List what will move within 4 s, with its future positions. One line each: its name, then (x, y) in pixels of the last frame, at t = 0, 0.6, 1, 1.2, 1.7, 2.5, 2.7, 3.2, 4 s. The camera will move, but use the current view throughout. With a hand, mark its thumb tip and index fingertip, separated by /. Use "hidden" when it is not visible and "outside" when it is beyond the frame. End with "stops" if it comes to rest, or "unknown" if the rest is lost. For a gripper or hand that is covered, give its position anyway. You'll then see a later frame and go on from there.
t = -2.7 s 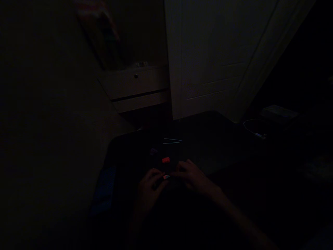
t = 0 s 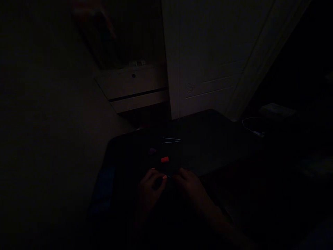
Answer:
right hand: (180, 182)/(171, 178) (177, 184)/(168, 179) (180, 184)/(168, 178) (180, 184)/(168, 179) (180, 175)/(173, 174) (169, 181)/(163, 177) (174, 178)/(166, 174) (175, 180)/(166, 176) (178, 177)/(166, 177)

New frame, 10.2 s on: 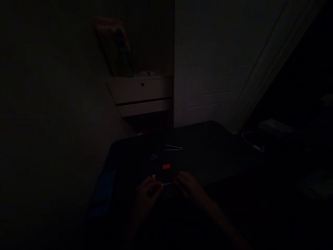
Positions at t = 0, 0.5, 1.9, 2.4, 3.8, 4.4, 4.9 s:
left hand: (163, 185)/(163, 186) (163, 185)/(163, 186) (162, 183)/(162, 178) (162, 183)/(164, 179) stops

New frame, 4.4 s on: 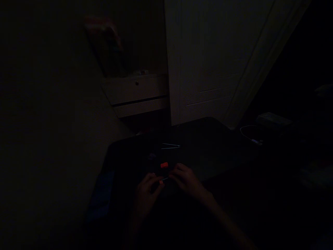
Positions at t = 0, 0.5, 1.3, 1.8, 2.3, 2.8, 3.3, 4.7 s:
right hand: (170, 176)/(168, 177) (170, 179)/(166, 178) (173, 181)/(164, 180) (174, 181)/(164, 179) (175, 181)/(164, 180) stops

